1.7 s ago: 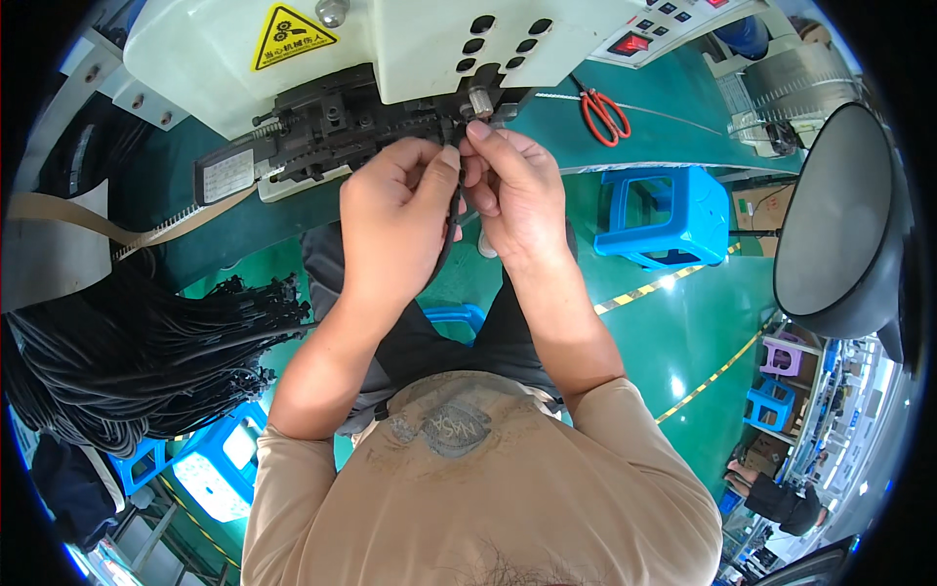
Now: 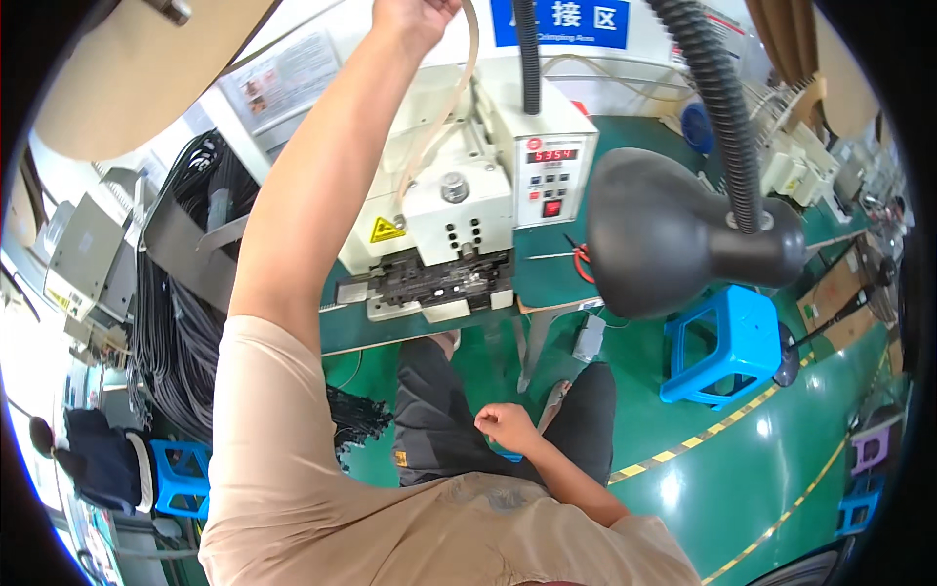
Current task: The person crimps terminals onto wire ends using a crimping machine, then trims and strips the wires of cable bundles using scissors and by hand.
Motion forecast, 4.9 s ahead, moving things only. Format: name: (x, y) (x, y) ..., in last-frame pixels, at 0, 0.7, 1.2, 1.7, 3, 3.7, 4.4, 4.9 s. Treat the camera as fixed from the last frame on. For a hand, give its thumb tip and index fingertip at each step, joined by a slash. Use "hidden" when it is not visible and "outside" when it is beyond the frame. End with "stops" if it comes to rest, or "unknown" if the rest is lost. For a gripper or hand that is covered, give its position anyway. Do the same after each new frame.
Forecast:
taped bundle of black cables: hidden hidden hidden hidden (296, 370) (139, 464) (155, 363) (157, 330)
brown paper strip: (471, 51) outside (387, 34) hidden hidden hidden hidden hidden
left hand: outside outside (454, 10)/(491, 26) (157, 296)/(161, 279) (271, 456)/(278, 456) (205, 556)/(207, 545) (190, 544)/(190, 541) (144, 484)/(143, 474)
right hand: (476, 424)/(479, 423) (486, 424)/(489, 426) (473, 434)/(476, 434) (480, 448)/(482, 448) (350, 460)/(354, 453) (253, 491)/(261, 509) (203, 240)/(216, 204) (173, 267)/(203, 257)

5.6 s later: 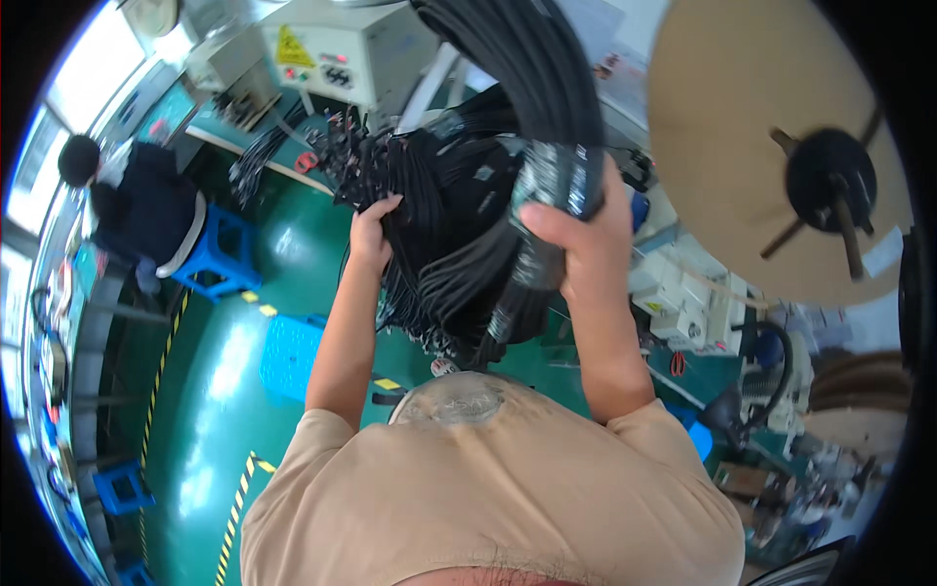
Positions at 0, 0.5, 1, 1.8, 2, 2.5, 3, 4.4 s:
taped bundle of black cables: (549, 205) (361, 323) (150, 529) outside outside hidden hidden hidden
left hand: (394, 198)/(390, 192) (307, 468)/(311, 467) (298, 538)/(297, 537) outside (236, 530)/(234, 528) (157, 411)/(160, 408) (197, 369)/(201, 370) (368, 245)/(377, 223)
right hand: (526, 210)/(558, 144) (388, 307)/(315, 243) (154, 569)/(126, 555) (219, 389)/(218, 375) (263, 262)/(265, 251) (293, 418)/(300, 417) (299, 463)/(304, 467) (428, 166)/(482, 159)

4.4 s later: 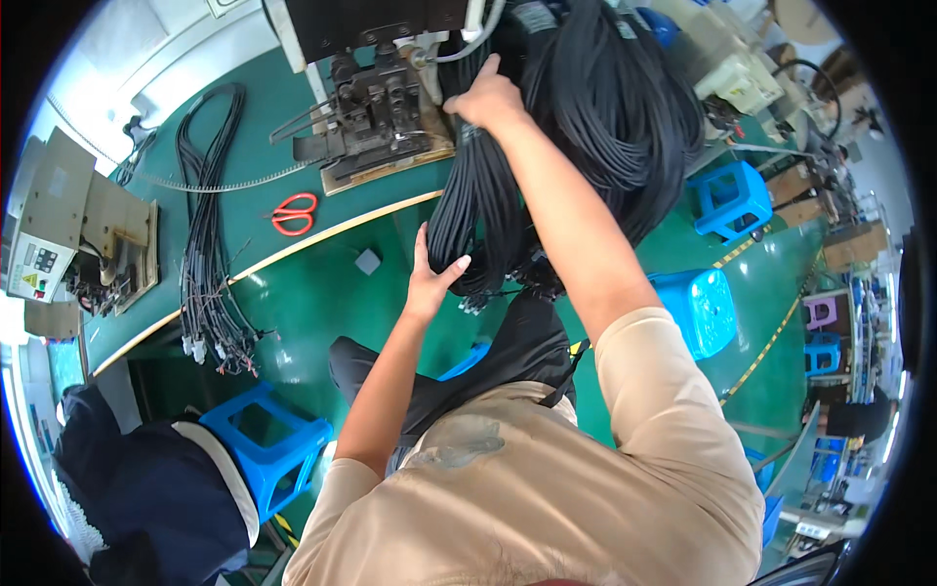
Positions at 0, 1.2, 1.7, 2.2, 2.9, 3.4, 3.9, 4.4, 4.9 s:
taped bundle of black cables: (477, 176) (595, 249) (730, 216) (728, 176) (622, 210) (605, 244) (616, 228) (621, 137) (612, 137)
left hand: (461, 264)/(431, 235) (524, 248)/(524, 206) (422, 279)/(418, 256) (399, 405)/(397, 377) (403, 312)/(413, 276) (409, 309)/(419, 277) (411, 328)/(423, 294) (409, 364)/(414, 327) (411, 347)/(424, 313)

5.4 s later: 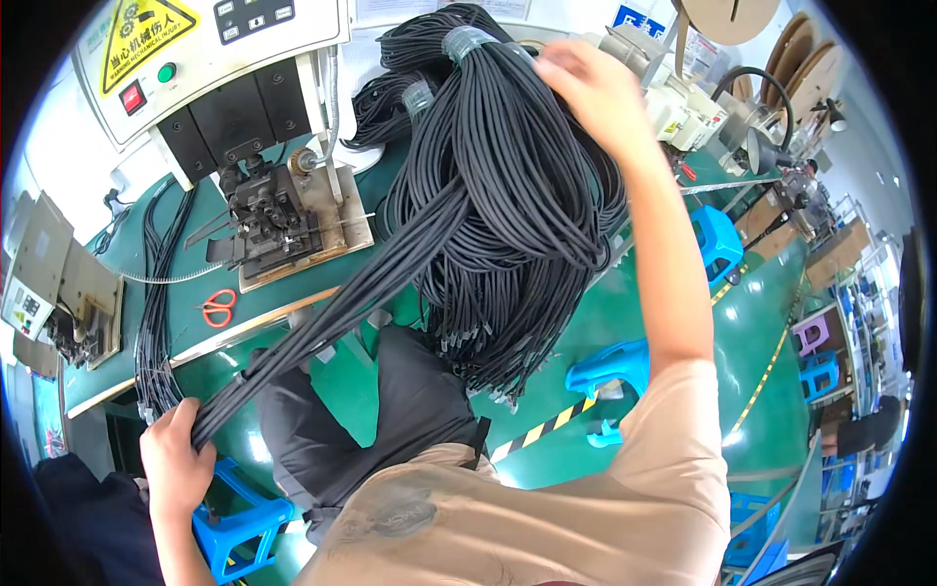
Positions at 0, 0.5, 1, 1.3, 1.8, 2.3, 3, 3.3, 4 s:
taped bundle of black cables: (498, 161) (515, 159) (514, 248) (504, 247) (527, 237) stops
single black cable with colored wire ends: hidden hidden hidden hidden (305, 391) (296, 422) (310, 393) stops
left hand: (202, 446)/(196, 418) (192, 415)/(183, 386) (347, 414)/(335, 383) (345, 456)/(334, 431) (324, 440)/(307, 418) (260, 394)/(268, 384) (307, 401)/(310, 402) (306, 398)/(307, 398) (302, 396)/(312, 400)
right hand: (523, 74)/(545, 62) (501, 62)/(512, 52) (330, 404)/(317, 393) (308, 418)/(312, 408) (320, 397)/(324, 398) (312, 418)/(313, 409) (308, 388)/(317, 393) (310, 385)/(312, 385) (309, 386)/(315, 384)

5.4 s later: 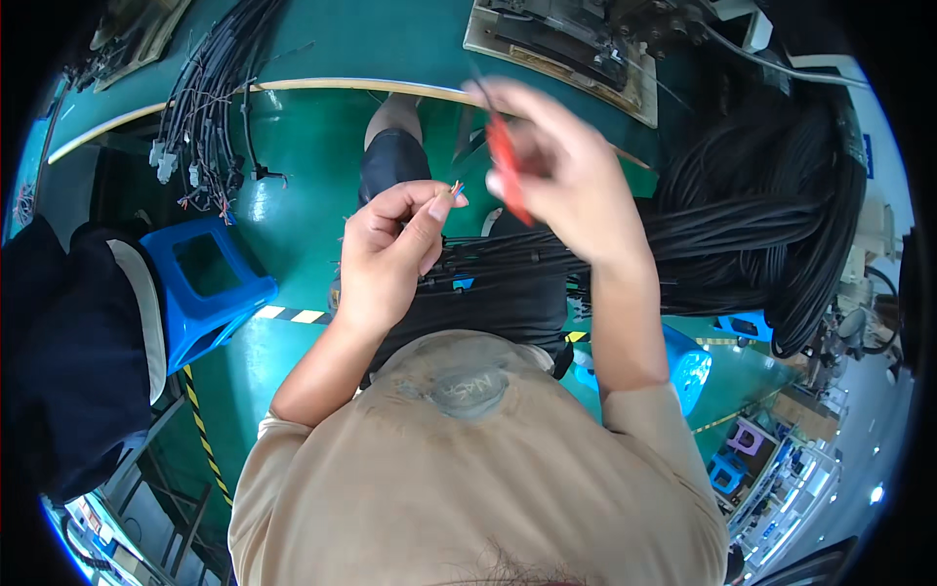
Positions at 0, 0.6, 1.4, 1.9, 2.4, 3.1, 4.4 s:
red-handled scissors: (502, 154) (553, 272) (578, 223) (606, 121) (604, 111) (517, 165) (391, 59)
single black cable with colored wire ends: (451, 196) (542, 203) (499, 195) (406, 197) (401, 197) (411, 210) (405, 189)
left hand: (446, 197)/(462, 196) (515, 211)/(519, 208) (509, 187)/(511, 195) (347, 142)/(346, 129) (369, 167)/(358, 131) (379, 226)/(377, 213) (383, 290)/(396, 270)
right hand: (484, 159)/(471, 102) (530, 271)/(518, 226) (553, 213)/(555, 186) (591, 109)/(581, 83) (588, 88)/(581, 75) (500, 174)/(510, 126) (417, 249)/(424, 243)

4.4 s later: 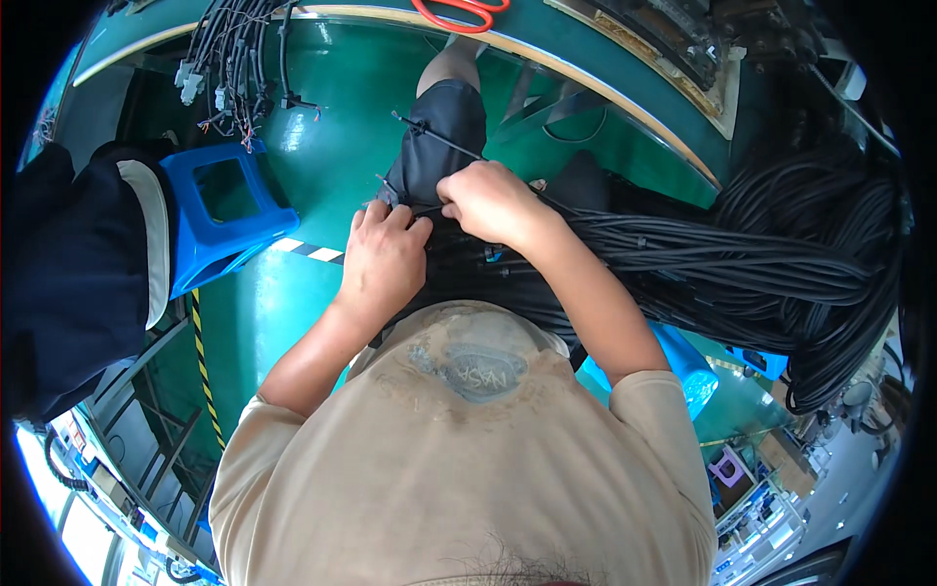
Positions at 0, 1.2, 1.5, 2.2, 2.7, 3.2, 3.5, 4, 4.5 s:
single black cable with colored wire ends: (447, 142) (475, 151) stops
single black cable with colored wire ends: (398, 199) (517, 174) (531, 195) (547, 197) (538, 205) (543, 208) (540, 212) (531, 217) (543, 211)
left hand: (406, 246)/(423, 227) (508, 182)/(505, 163) (522, 198)/(522, 199) (532, 207)/(531, 207) (528, 218)/(531, 213) (534, 218)/(535, 215) (533, 216)/(533, 217) (536, 224)/(538, 219) (531, 217)/(532, 213)
right hand: (449, 208)/(457, 203) (528, 188)/(532, 187) (540, 187)/(538, 199) (556, 205)/(558, 202) (541, 207)/(552, 211) (553, 181)/(549, 204) (542, 213)/(553, 219) (538, 207)/(545, 218) (551, 178)/(554, 208)

